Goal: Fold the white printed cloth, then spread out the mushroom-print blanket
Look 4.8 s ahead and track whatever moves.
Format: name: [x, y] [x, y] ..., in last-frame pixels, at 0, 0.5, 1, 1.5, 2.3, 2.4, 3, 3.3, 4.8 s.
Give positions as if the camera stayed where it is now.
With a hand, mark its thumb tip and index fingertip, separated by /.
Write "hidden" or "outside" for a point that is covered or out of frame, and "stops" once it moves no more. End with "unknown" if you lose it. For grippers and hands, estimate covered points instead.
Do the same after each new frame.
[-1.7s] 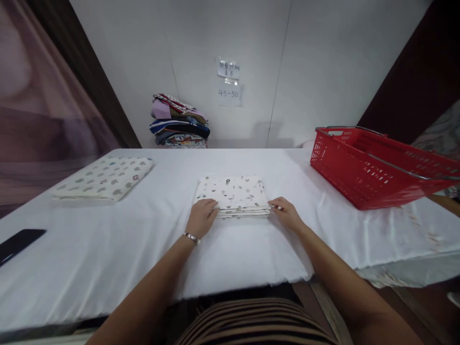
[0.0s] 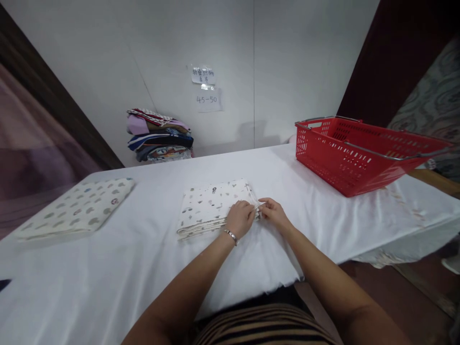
left hand: [255, 211]/[255, 211] [251, 202]/[250, 206] [255, 212]/[252, 214] [256, 213]/[253, 215] [205, 226]/[208, 222] [201, 226]/[205, 222] [219, 220]/[220, 217] [233, 217]/[233, 219] [190, 231]/[196, 227]
right hand: [260, 207]/[259, 202] [260, 205]/[263, 211] [257, 213]/[261, 216] [258, 208]/[260, 213] [256, 208]/[259, 205] stops

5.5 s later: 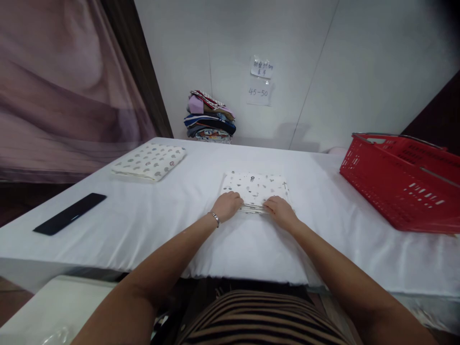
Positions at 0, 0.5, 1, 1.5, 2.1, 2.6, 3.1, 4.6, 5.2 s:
left hand: [243, 203]/[241, 206] [241, 202]/[240, 206] [250, 205]/[251, 208] [250, 207]/[251, 211] [252, 204]/[253, 207] [236, 204]/[238, 207] [231, 205]/[232, 206] [222, 206]/[221, 202] [219, 206]/[224, 205]

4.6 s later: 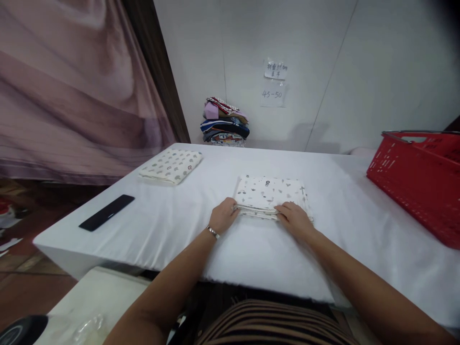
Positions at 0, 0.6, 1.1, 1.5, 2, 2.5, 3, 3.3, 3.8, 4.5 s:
left hand: [237, 209]/[236, 206] [235, 209]/[240, 208] [239, 208]/[238, 210] [240, 208]/[239, 206] [240, 207]/[240, 209] [236, 214]/[238, 216] [237, 211]/[236, 214] [236, 210]/[238, 212] [235, 215]/[237, 215] [236, 208]/[236, 211]
right hand: [279, 214]/[274, 210] [279, 213]/[274, 209] [280, 213]/[274, 210] [280, 214]/[274, 211] [279, 214]/[274, 211] [276, 215]/[272, 210] [270, 213]/[265, 210] [256, 213]/[254, 209] [247, 203]/[248, 209] [245, 203]/[247, 208]

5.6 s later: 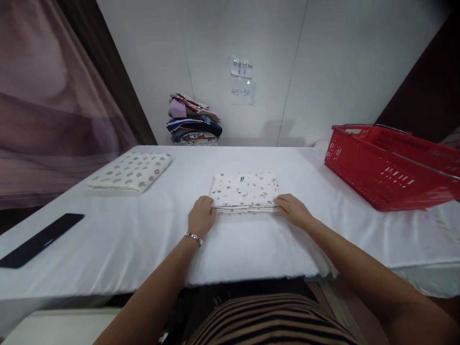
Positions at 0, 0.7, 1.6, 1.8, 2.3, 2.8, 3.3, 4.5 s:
left hand: [212, 209]/[214, 204] [212, 208]/[215, 206] [218, 212]/[222, 204] [217, 212]/[221, 205] [240, 207]/[243, 203] [242, 204]/[244, 204] [238, 205]/[240, 208] [242, 209]/[242, 207]
right hand: [279, 207]/[273, 204] [281, 210]/[274, 207] [283, 211]/[277, 205] [283, 211]/[277, 207] [271, 208]/[267, 206] [265, 205]/[262, 205] [268, 205]/[264, 207] [266, 210]/[262, 208]

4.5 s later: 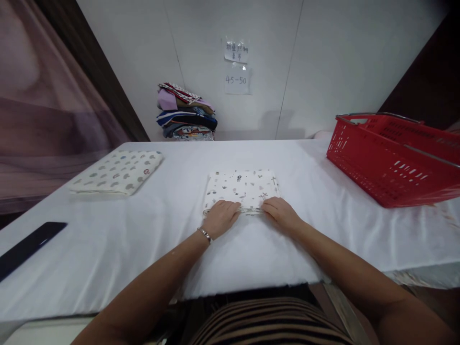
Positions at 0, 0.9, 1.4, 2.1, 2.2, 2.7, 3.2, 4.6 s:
right hand: [265, 212]/[260, 210] [267, 205]/[260, 204] [266, 212]/[259, 210] [267, 209]/[260, 204] [268, 207]/[261, 204] [269, 213]/[261, 210] [270, 209]/[263, 206] [277, 211]/[267, 205]

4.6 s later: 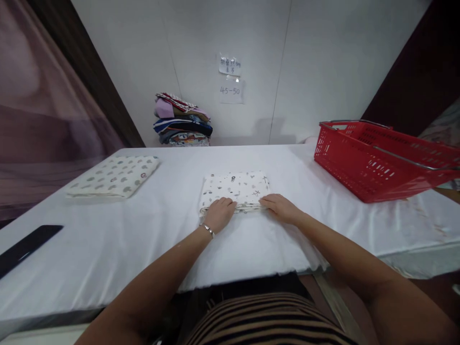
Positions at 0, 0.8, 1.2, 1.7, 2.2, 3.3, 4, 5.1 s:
left hand: [233, 208]/[235, 207] [234, 209]/[237, 207] [242, 211]/[246, 209] [256, 207]/[257, 209] [257, 208]/[258, 210] [226, 210]/[233, 204] [206, 217]/[213, 206] [220, 200]/[217, 192]
right hand: [268, 208]/[258, 203] [270, 205]/[260, 201] [271, 202]/[263, 198] [271, 201]/[263, 196] [272, 210]/[263, 204] [272, 208]/[264, 205] [271, 210]/[262, 203] [251, 193]/[250, 188]

